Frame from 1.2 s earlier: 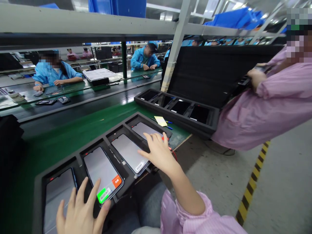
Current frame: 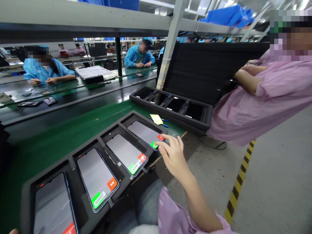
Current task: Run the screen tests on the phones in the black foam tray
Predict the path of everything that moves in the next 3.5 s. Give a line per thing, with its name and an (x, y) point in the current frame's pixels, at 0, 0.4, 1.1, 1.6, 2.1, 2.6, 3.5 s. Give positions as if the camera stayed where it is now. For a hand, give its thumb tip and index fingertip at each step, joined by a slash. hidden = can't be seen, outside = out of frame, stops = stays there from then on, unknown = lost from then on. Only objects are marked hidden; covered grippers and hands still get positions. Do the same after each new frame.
right hand: (160, 146)/(153, 146) (136, 179)/(130, 172) (100, 215)/(96, 202) (104, 205)/(97, 193) (110, 184)/(105, 178) (106, 184)/(103, 181) (134, 160)/(129, 164)

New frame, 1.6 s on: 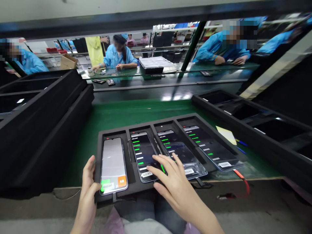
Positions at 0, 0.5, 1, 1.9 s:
left hand: (99, 182)/(92, 156) (100, 178)/(94, 156) (104, 174)/(96, 149) (104, 169)/(95, 148)
right hand: (154, 181)/(147, 168) (163, 169)/(155, 161) (160, 167)/(153, 162) (198, 164)/(183, 164)

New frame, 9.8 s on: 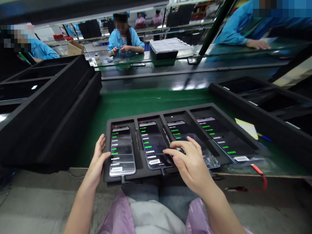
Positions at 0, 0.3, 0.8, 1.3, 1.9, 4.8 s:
left hand: (109, 149)/(102, 135) (113, 156)/(104, 137) (112, 151)/(104, 136) (112, 154)/(103, 136) (111, 146)/(103, 136) unknown
right hand: (175, 155)/(163, 153) (173, 157)/(164, 159) (169, 153)/(163, 150) (170, 155)/(161, 152) (200, 150)/(187, 151) (224, 149)/(204, 145)

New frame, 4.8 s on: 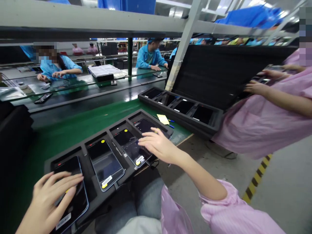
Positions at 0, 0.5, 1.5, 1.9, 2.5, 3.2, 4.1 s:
right hand: (146, 143)/(138, 146) (134, 153)/(129, 155) (147, 148)/(142, 151) (138, 148)/(138, 156) (139, 131)/(136, 128) (156, 127)/(154, 124) (109, 173)/(106, 173)

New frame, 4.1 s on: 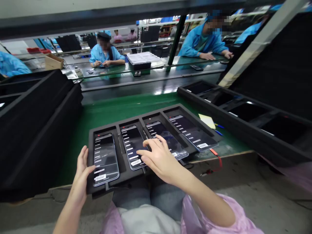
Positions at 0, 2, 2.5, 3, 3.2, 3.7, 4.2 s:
right hand: (143, 155)/(137, 155) (218, 137)/(200, 136) (215, 145)/(198, 144) (162, 164)/(154, 157) (137, 177)/(135, 163) (145, 162)/(139, 154) (175, 149)/(166, 145)

